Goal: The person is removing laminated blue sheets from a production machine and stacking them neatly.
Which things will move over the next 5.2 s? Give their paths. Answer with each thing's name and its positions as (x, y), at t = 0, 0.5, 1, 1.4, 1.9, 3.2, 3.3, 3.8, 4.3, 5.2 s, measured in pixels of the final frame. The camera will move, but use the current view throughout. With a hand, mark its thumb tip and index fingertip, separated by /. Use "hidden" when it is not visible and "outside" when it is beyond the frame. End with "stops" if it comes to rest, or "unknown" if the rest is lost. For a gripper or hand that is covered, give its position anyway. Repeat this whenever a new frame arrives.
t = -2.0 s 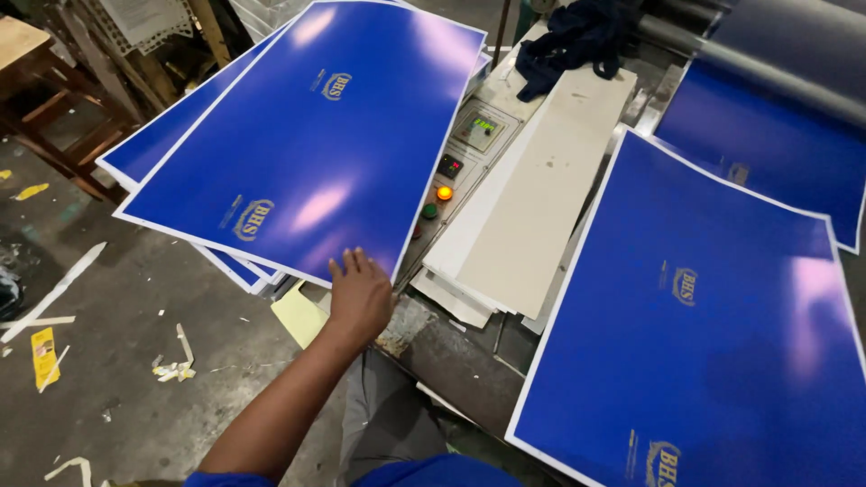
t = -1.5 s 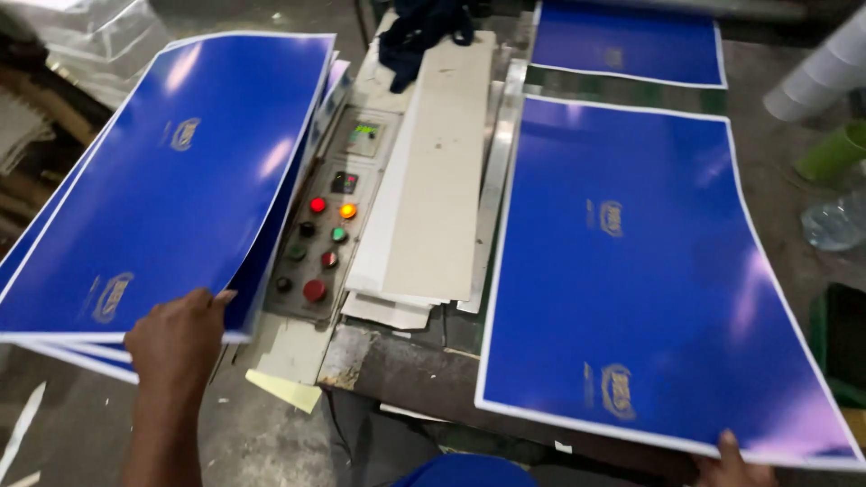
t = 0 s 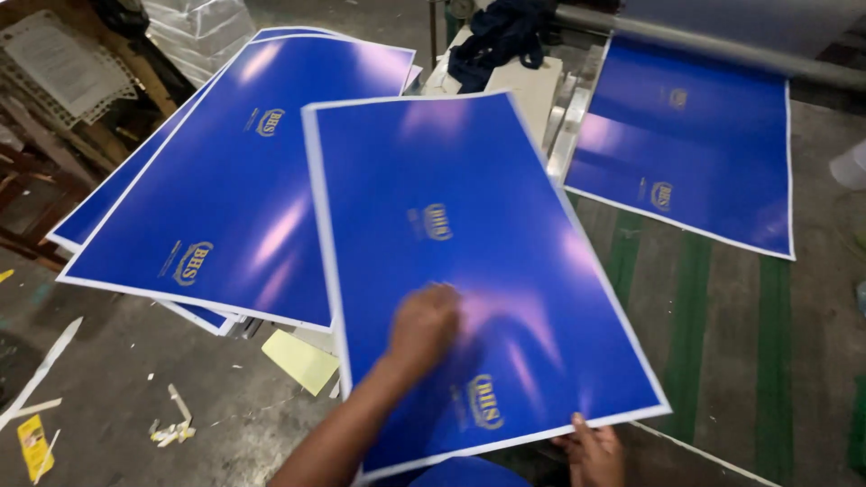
blue laminated BHS sheet: (467, 277) (584, 303) (687, 325) (714, 302) (707, 216) (707, 105) (707, 105) (707, 105) (707, 105) hidden
blue laminated BHS sheet: (237, 176) (237, 176) (262, 175) (280, 175) (283, 158) (588, 268) (624, 287) (699, 318) (687, 242) (717, 107)
blue laminated BHS sheet: hidden hidden hidden hidden (330, 250) (261, 189) (268, 192) (296, 193) (314, 183) (504, 275)
left hand: (454, 315)/(453, 303) (279, 290)/(280, 295) (336, 275)/(316, 287) (323, 278)/(310, 291) (317, 273)/(313, 274) (405, 347)/(398, 282) (360, 352)/(366, 291) (343, 284)/(341, 275) (365, 287)/(364, 275) (552, 368)/(552, 343)

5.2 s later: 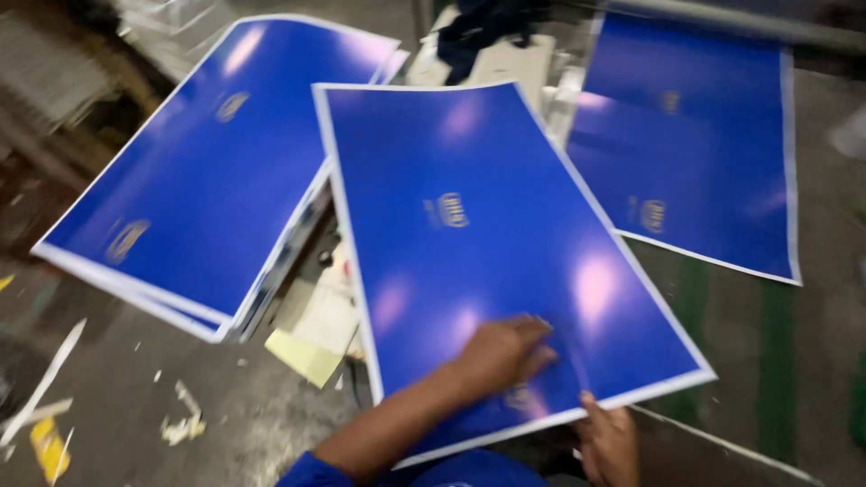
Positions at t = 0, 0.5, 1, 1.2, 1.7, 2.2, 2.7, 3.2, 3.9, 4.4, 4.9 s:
blue laminated BHS sheet: (487, 264) (588, 286) (678, 305) (686, 300) (705, 255) (721, 75) stops
blue laminated BHS sheet: (216, 176) (223, 160) (229, 157) (232, 152) (239, 142) (310, 179) (427, 241) (550, 275) (697, 317) (704, 267) (735, 74)
blue laminated BHS sheet: hidden hidden hidden hidden hidden hidden (184, 163) (198, 157) (240, 119) (338, 212) (409, 229)
left hand: (542, 353)/(542, 329) (257, 305)/(227, 298) (252, 311)/(217, 310) (236, 308)/(214, 315) (179, 263)/(174, 265) unknown

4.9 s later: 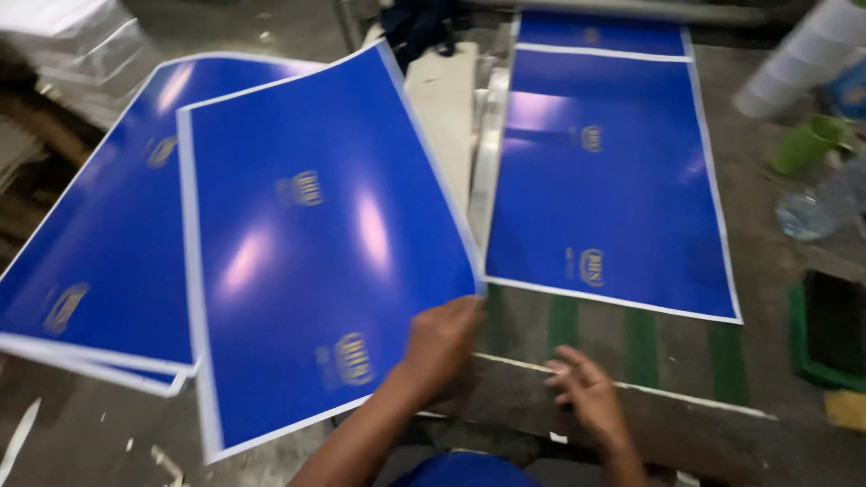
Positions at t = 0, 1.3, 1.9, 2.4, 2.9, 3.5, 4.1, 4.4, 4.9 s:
blue laminated BHS sheet: (325, 250) hidden (633, 274) (619, 222) (602, 73) stops
blue laminated BHS sheet: (101, 230) (135, 212) (168, 203) (309, 242) (429, 234) (554, 248) (633, 271) (644, 276) (619, 241)
blue laminated BHS sheet: hidden hidden hidden (135, 220) (135, 220) (135, 220) (185, 179) (226, 136) (282, 207)
left hand: (471, 322)/(481, 306) (164, 366)/(163, 368) (224, 285)/(212, 300) (434, 288)/(426, 290) (576, 332)/(583, 312) (257, 324)/(197, 300) (153, 335)/(152, 341) (117, 274)/(110, 285) (357, 276)/(352, 284)

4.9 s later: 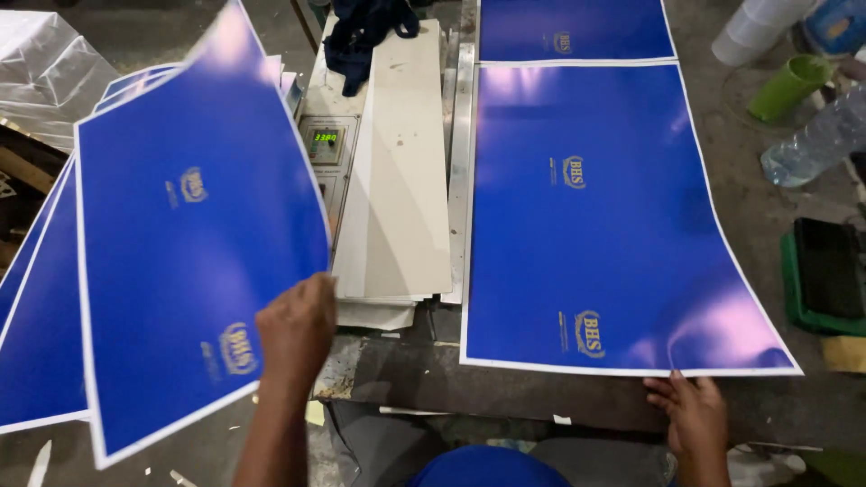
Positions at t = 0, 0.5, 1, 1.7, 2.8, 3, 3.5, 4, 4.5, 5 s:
blue laminated BHS sheet: (595, 216) (552, 27) (552, 27) (552, 27) (552, 27) (552, 27) (552, 27) hidden hidden hidden
blue laminated BHS sheet: (196, 243) (279, 210) (354, 200) (596, 242) (602, 217) (596, 204) (555, 31) stops
blue laminated BHS sheet: hidden (70, 295) (70, 295) (133, 232) (198, 256) (195, 256) (369, 269) (469, 243) (581, 240) (637, 269)
blue laminated BHS sheet: hidden hidden hidden hidden hidden (47, 328) (47, 328) (47, 328) (97, 281) (149, 258)
left hand: (330, 282)/(325, 290) (436, 233)/(438, 235) (424, 295)/(411, 267) (220, 356)/(224, 363) (328, 304)/(324, 304) (332, 307)/(326, 299) (543, 333)/(536, 320) (389, 352)/(366, 315) (303, 365)/(299, 349) (227, 289)/(219, 297)
right hand: (676, 373)/(674, 363) (513, 310)/(512, 281) (525, 287)/(520, 277) (730, 393)/(737, 369) (710, 361)/(709, 358) (705, 344)/(695, 344) (515, 372)/(515, 341) (627, 344)/(627, 338) (752, 374)/(751, 358) (819, 425)/(819, 408)

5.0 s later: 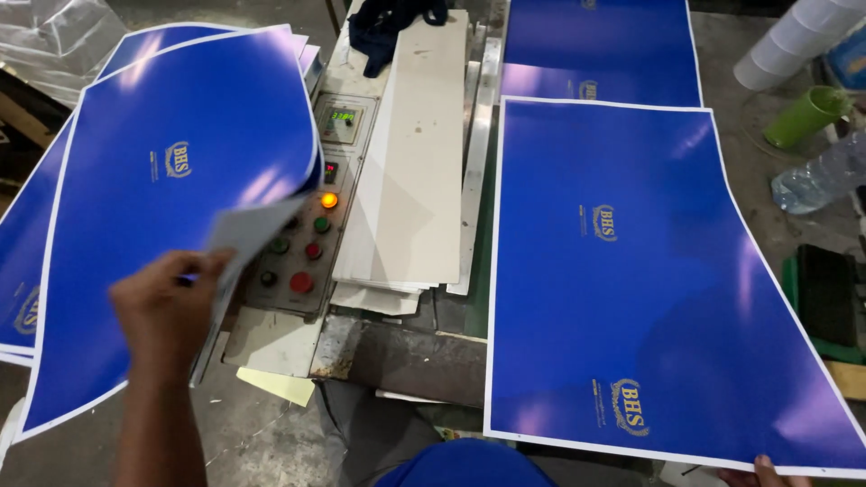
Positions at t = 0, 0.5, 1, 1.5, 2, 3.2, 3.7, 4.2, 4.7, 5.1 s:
blue laminated BHS sheet: (636, 284) (607, 246) (608, 182) outside outside outside outside outside hidden hidden
blue laminated BHS sheet: (169, 216) (190, 237) (143, 233) hidden (390, 322) hidden (627, 236) (610, 128) (653, 91) (653, 91)
blue laminated BHS sheet: hidden (326, 285) (326, 285) (326, 285) (326, 285) (179, 230) (155, 226) (156, 213) (281, 185) (433, 260)
left hand: (230, 260)/(222, 267) (294, 299)/(285, 299) (204, 274)/(215, 296) (470, 338)/(471, 329) (474, 341)/(467, 316) (273, 295)/(255, 307) (221, 295)/(213, 300) (214, 294)/(206, 297) (404, 315)/(401, 308) (488, 366)/(485, 348)
right hand: (793, 453)/(794, 436) (703, 416)/(703, 409) (683, 324)/(679, 326) (509, 348)/(505, 330) (561, 355)/(556, 347) unknown

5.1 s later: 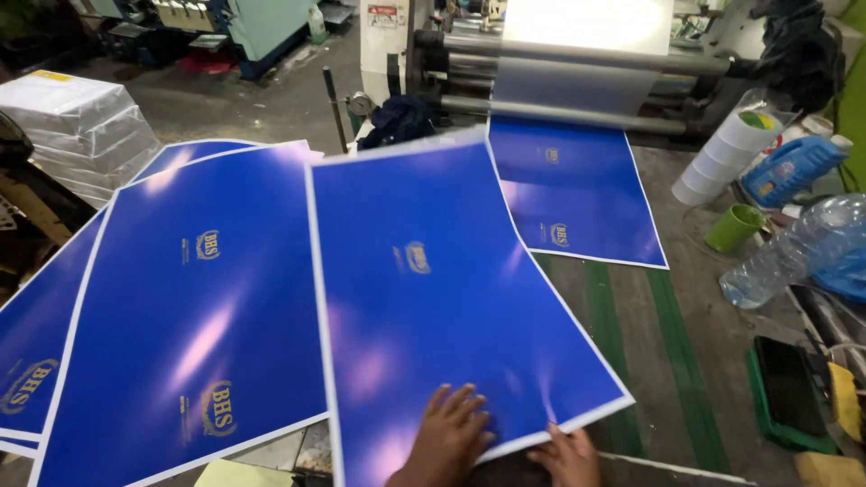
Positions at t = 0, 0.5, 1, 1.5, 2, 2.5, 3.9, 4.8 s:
blue laminated BHS sheet: (447, 311) (575, 356) (602, 336) (591, 276) (577, 223) stops
blue laminated BHS sheet: (203, 311) (235, 310) (242, 295) (236, 285) (192, 300) (398, 323) (597, 319) (591, 228)
blue laminated BHS sheet: hidden hidden hidden hidden (310, 295) (310, 295) (278, 284) hidden
left hand: (487, 434)/(484, 414) (318, 423)/(297, 372) (305, 407)/(304, 380) (282, 398)/(286, 382) (216, 341)/(218, 345) (486, 446)/(484, 420) (341, 373)/(338, 362) (342, 392)/(347, 375)
right hand: (552, 426)/(552, 413) outside/(699, 486) outside (657, 398)/(651, 396) (625, 428)/(626, 414) (487, 435)/(479, 420) (676, 462)/(679, 449) unknown

